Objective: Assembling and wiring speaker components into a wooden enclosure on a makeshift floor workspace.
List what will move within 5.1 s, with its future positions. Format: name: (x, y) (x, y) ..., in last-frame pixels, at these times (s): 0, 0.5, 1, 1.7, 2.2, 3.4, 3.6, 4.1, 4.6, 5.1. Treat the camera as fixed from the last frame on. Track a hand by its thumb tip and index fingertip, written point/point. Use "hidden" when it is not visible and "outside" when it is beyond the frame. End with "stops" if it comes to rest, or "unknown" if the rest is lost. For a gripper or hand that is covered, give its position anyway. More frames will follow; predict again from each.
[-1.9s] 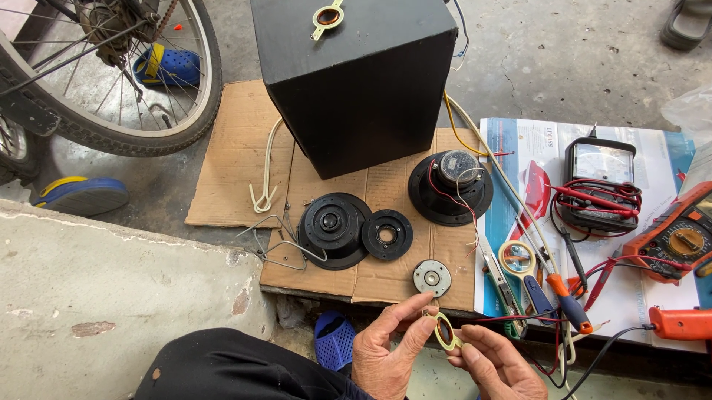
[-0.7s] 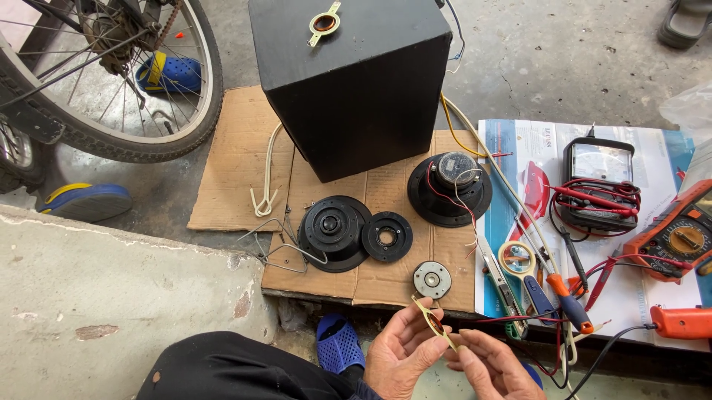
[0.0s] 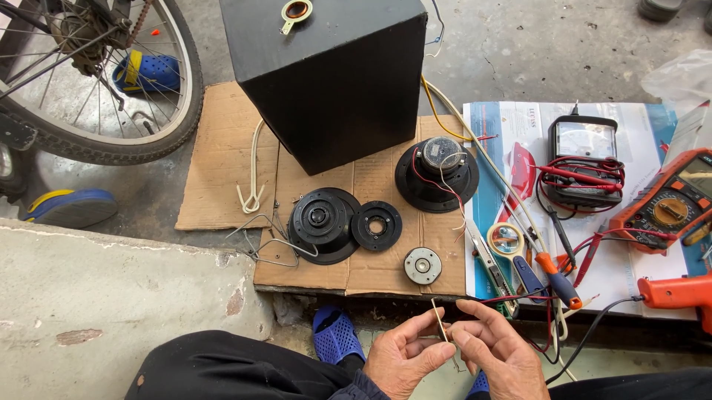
left hand: (448, 355)/(441, 313) (450, 357)/(446, 315) (452, 364)/(448, 318) stops

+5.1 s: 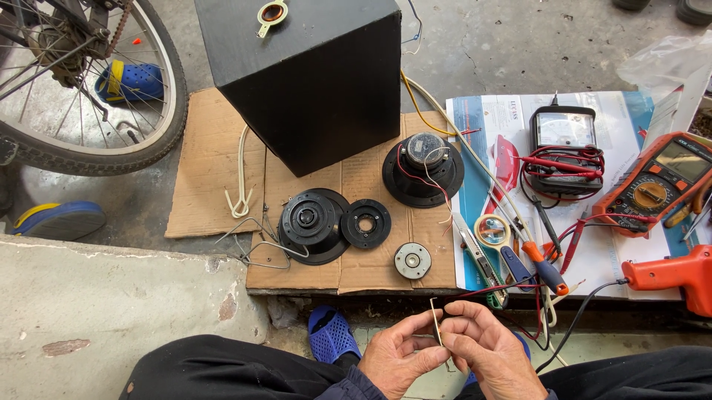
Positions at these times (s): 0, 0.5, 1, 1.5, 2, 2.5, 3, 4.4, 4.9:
left hand: (441, 358)/(440, 316) (442, 360)/(441, 317) (443, 359)/(441, 317) (442, 361)/(441, 319) (443, 362)/(443, 319) (444, 363)/(443, 320) (428, 342)/(450, 316) (427, 349)/(448, 317) (430, 353)/(446, 317)
right hand: (452, 336)/(448, 307) (451, 336)/(450, 309) (453, 338)/(450, 309) (453, 337)/(451, 310) (453, 339)/(450, 309) (454, 337)/(451, 310) (487, 322)/(477, 304) (471, 354)/(474, 307) (474, 350)/(473, 307)

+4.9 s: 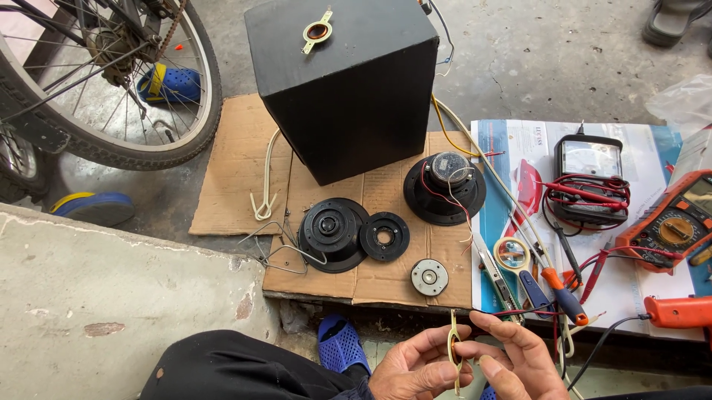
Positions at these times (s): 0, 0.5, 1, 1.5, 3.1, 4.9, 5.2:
cream-rimmed tweeter diaphragm with two tabs: (455, 349) (454, 349) (454, 347) (455, 350) (393, 307) hidden hidden
cream-rimmed tweeter diaphragm with two tabs: (317, 31) (317, 31) (317, 31) (317, 31) (317, 31) (317, 31) (332, 85)
left hand: (448, 367)/(463, 333) (448, 368)/(462, 332) (448, 367)/(463, 333) (449, 370)/(463, 334) (376, 309)/(402, 287) (329, 67)/(312, 48) (336, 114)/(326, 103)
right hand: (492, 368)/(492, 325) (494, 366)/(494, 325) (494, 363)/(496, 327) (493, 364)/(496, 326) (532, 311)/(529, 299) unknown

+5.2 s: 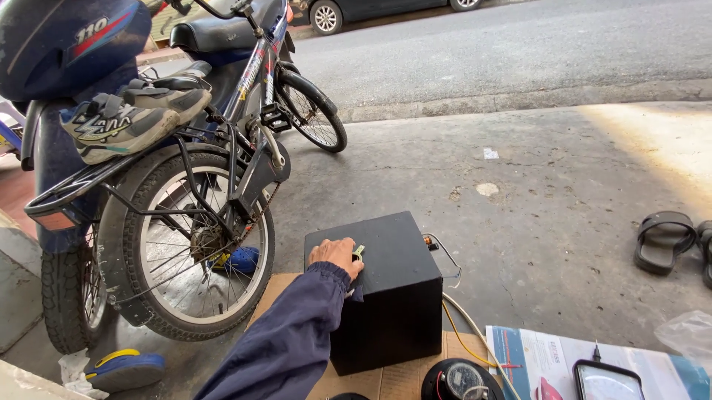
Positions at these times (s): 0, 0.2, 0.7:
cream-rimmed tweeter diaphragm with two tabs: (356, 256) (360, 212) outside
left hand: (356, 265)/(349, 254) (368, 337)/(359, 318) outside

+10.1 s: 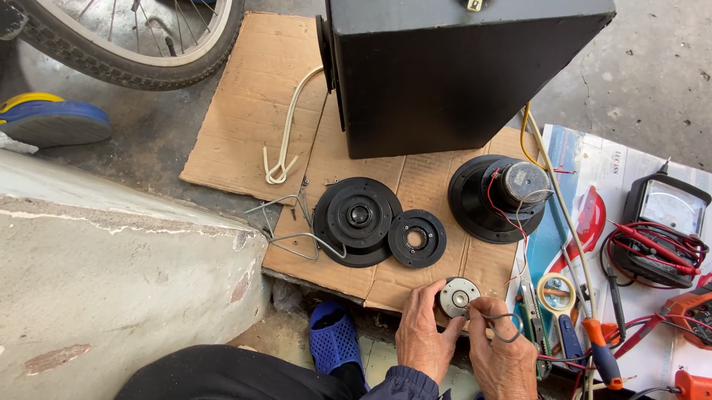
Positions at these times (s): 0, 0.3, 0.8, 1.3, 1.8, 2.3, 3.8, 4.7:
thin metal tool with looped handle: (494, 318) (498, 319) (502, 319) (514, 317) (510, 315) (508, 316) (512, 319) (510, 332)
left hand: (457, 326)/(444, 284) (457, 324)/(442, 283) (457, 324)/(441, 282) (459, 322)/(443, 281) (459, 322)/(444, 282) (459, 322)/(445, 282) (460, 322)/(444, 282) (426, 304)/(427, 289)
right hand: (475, 320)/(477, 309) (475, 321)/(476, 311) (472, 319)/(470, 315) (476, 317)/(479, 313) (474, 318)/(475, 313) (476, 318)/(476, 313) (478, 319)/(478, 316) (502, 323)/(513, 294)

